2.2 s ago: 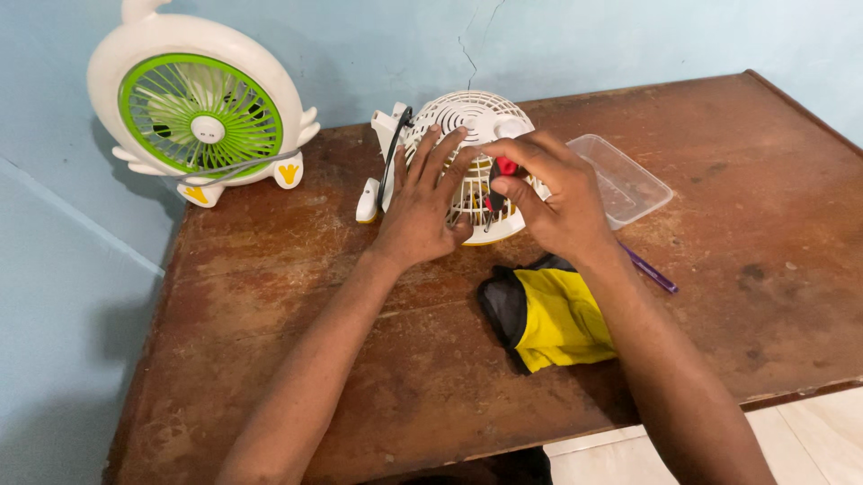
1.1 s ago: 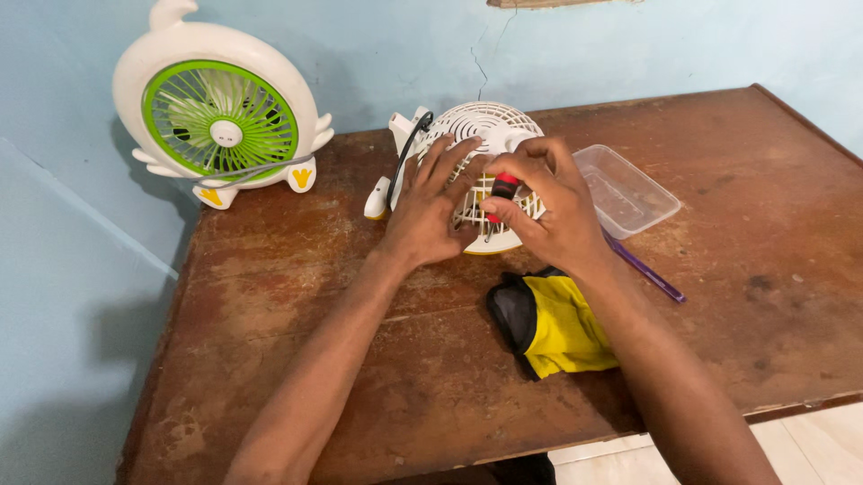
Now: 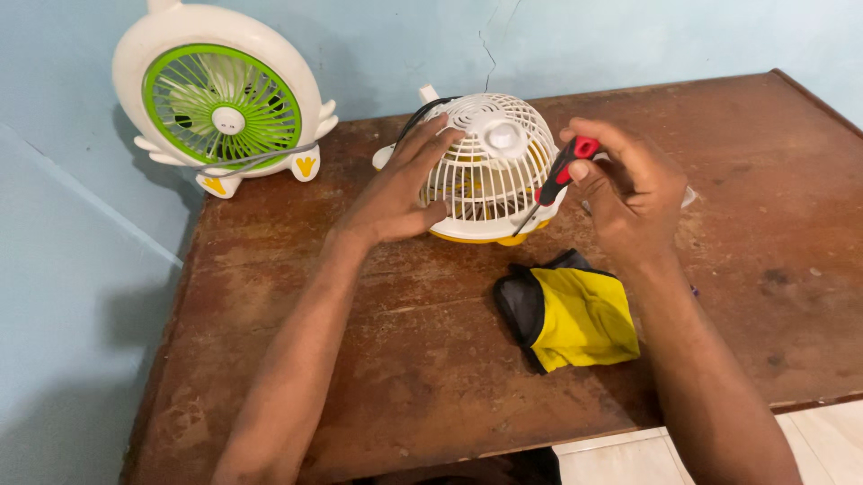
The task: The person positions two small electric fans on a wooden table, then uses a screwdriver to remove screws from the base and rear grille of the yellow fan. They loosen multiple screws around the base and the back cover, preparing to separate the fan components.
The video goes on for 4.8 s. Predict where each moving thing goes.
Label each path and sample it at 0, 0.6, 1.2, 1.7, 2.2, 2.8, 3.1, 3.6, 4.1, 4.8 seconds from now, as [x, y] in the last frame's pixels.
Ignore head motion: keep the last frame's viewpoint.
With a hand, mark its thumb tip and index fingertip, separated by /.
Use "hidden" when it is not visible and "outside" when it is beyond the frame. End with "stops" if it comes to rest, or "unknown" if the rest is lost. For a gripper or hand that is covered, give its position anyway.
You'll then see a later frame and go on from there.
red and black screwdriver: [554, 182] [581, 171] [549, 192] [544, 199] [540, 193] [545, 205] [538, 197] stops
left hand: [446, 210]/[459, 132] [498, 212]/[515, 145] [486, 241]/[530, 174] [485, 243]/[525, 173] [491, 244]/[528, 176] [484, 236]/[529, 174] [480, 234]/[526, 173] stops
right hand: [575, 159]/[581, 125] [603, 141]/[615, 117] [559, 174]/[562, 149] [540, 182]/[554, 152] [546, 177]/[536, 147] [558, 191]/[543, 167] [536, 173]/[539, 148] [546, 168]/[532, 141] [535, 180]/[533, 133] [532, 176]/[541, 130]

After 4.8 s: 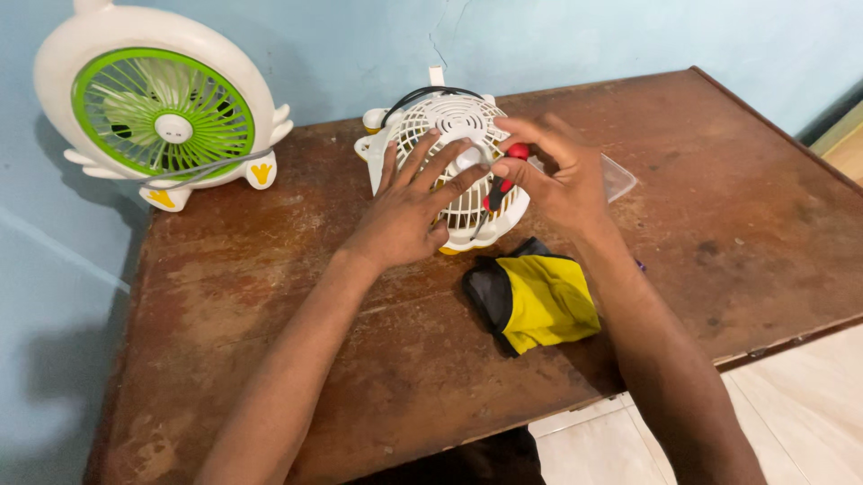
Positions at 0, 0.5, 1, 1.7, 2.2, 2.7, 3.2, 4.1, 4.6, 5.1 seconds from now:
white and yellow fan: [448, 167] [440, 169] [442, 167] [439, 169] [442, 170] [448, 165] [454, 156] [442, 76] [443, 86] [426, 89]
red and black screwdriver: [498, 193] [487, 194] [491, 191] [481, 198] [472, 199] [477, 197] [481, 196] [526, 152] [518, 152] [516, 158]
left hand: [442, 231]/[486, 168] [438, 232]/[481, 165] [438, 231]/[482, 168] [436, 233]/[478, 171] [436, 225]/[385, 128] [403, 153]/[360, 166] [376, 140]/[384, 160] [353, 54]/[372, 63] [355, 61]/[372, 61] [344, 71]/[364, 86]
right hand: [496, 172]/[502, 126] [492, 164]/[478, 143] [491, 171]/[492, 130] [484, 182]/[481, 153] [478, 184]/[468, 160] [481, 183]/[475, 162] [482, 184]/[483, 154] [546, 132]/[545, 125] [521, 149]/[541, 140] [531, 133]/[548, 126]

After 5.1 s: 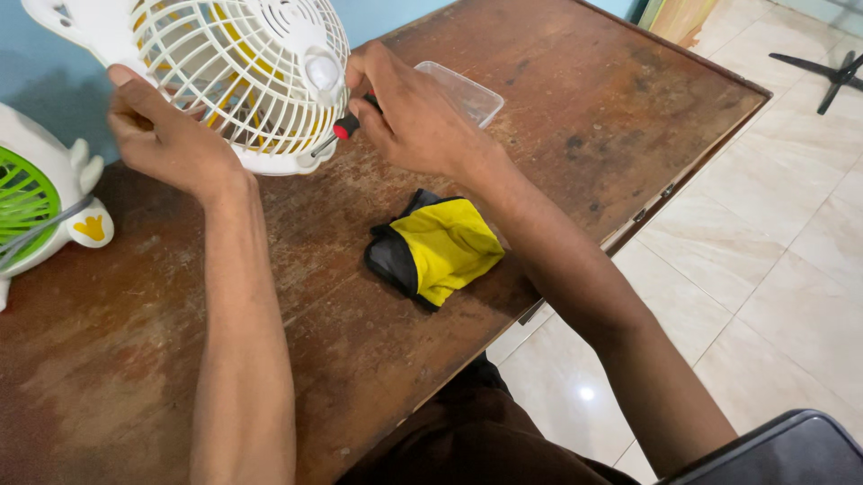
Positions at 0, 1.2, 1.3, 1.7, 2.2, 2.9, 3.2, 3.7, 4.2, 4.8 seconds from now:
white and yellow fan: [236, 75] [237, 80] [238, 79] [239, 81] [234, 77] [251, 87] [238, 85] [230, 75] [235, 78] [244, 84]
left hand: [117, 81]/[157, 91] [122, 88]/[159, 94] [121, 88]/[160, 94] [126, 95]/[172, 107] [117, 96]/[166, 101] [140, 104]/[186, 105] [128, 101]/[170, 92] [116, 103]/[143, 83] [127, 101]/[157, 79] [131, 99]/[167, 79]
right hand: [353, 94]/[367, 81] [342, 104]/[369, 93] [347, 92]/[376, 90] [354, 115]/[348, 93] [349, 102]/[344, 63] [354, 102]/[333, 60] [346, 105]/[342, 53] [356, 107]/[350, 60] [347, 110]/[343, 69] [355, 102]/[351, 69]

